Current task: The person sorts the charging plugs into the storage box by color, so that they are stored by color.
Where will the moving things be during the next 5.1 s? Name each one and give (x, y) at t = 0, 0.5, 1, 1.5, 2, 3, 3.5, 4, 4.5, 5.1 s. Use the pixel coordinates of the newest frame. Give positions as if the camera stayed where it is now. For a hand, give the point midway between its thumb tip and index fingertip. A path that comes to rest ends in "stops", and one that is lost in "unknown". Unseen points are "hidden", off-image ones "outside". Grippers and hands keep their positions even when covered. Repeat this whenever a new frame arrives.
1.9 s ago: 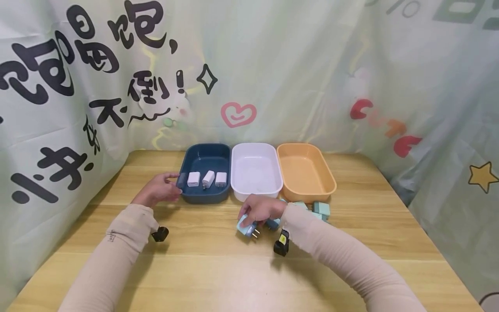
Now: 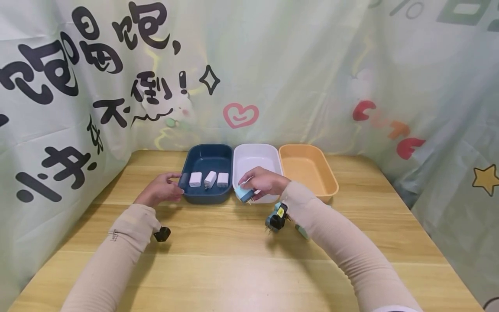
blue charging plug: (245, 192) (243, 186) (244, 179) stops
right hand: (244, 188) (244, 179) (247, 170) (249, 166) (251, 165) (255, 162) (260, 160) (264, 160) (270, 167) (275, 186)

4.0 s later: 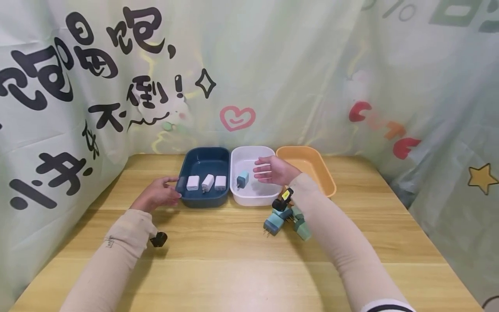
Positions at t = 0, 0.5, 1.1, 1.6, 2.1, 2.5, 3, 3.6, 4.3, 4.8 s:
blue charging plug: (273, 224) (273, 224) (273, 224) (273, 224) (271, 226) (267, 229) (264, 229) (265, 231) (264, 216) (262, 210)
right hand: (261, 162) (267, 169) (272, 188) (280, 206) (276, 211) (269, 220) (268, 231) (268, 231) (265, 214) (264, 207)

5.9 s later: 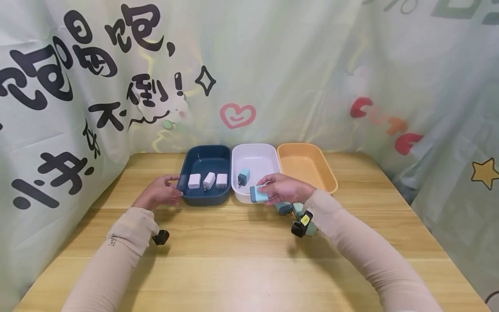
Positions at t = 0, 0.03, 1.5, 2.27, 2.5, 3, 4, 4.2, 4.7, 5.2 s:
blue charging plug: (259, 194) (259, 194) (254, 176) (252, 170) (250, 169) (251, 163) (244, 162) stops
right hand: (261, 190) (261, 189) (258, 172) (256, 167) (256, 165) (258, 161) (265, 156) (266, 156) (273, 156) (277, 166)

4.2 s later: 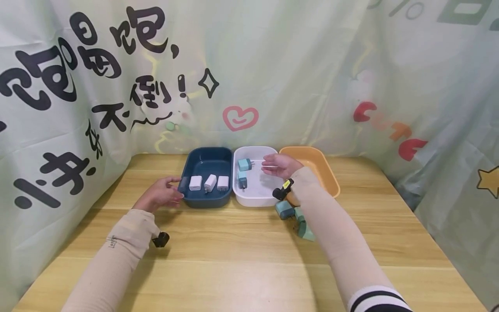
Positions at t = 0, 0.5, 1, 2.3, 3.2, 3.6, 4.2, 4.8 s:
blue charging plug: (285, 210) (285, 210) (285, 210) (276, 215) (271, 222) (271, 224) (270, 223) (268, 218)
right hand: (268, 159) (275, 159) (279, 169) (278, 205) (274, 223) (272, 225) (272, 222) (270, 217)

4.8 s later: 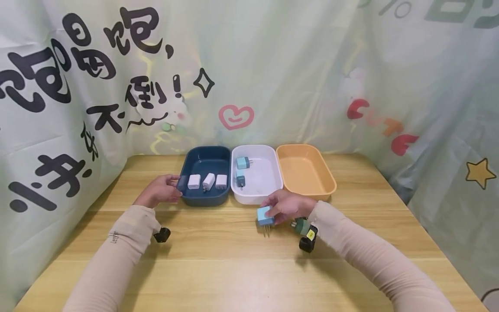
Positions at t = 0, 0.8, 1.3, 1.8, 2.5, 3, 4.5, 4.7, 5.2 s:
blue charging plug: (265, 216) (263, 201) (261, 188) (259, 180) (257, 176) (256, 173) (248, 174) stops
right hand: (267, 214) (266, 197) (265, 186) (263, 176) (260, 171) (259, 167) (267, 158) (272, 158) (288, 169)

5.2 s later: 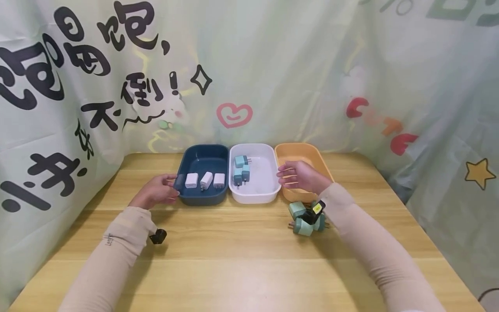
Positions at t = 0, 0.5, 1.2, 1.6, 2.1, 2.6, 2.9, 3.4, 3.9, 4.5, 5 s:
green charging plug: hidden (320, 208) (320, 208) (318, 208) (320, 210) (324, 209) (329, 206) (330, 205) (327, 198) (318, 185) (312, 179)
right hand: (286, 168) (315, 179) (332, 199) (324, 209) (325, 211) (330, 206) (334, 203) (337, 202) (334, 193) (326, 182) (319, 175)

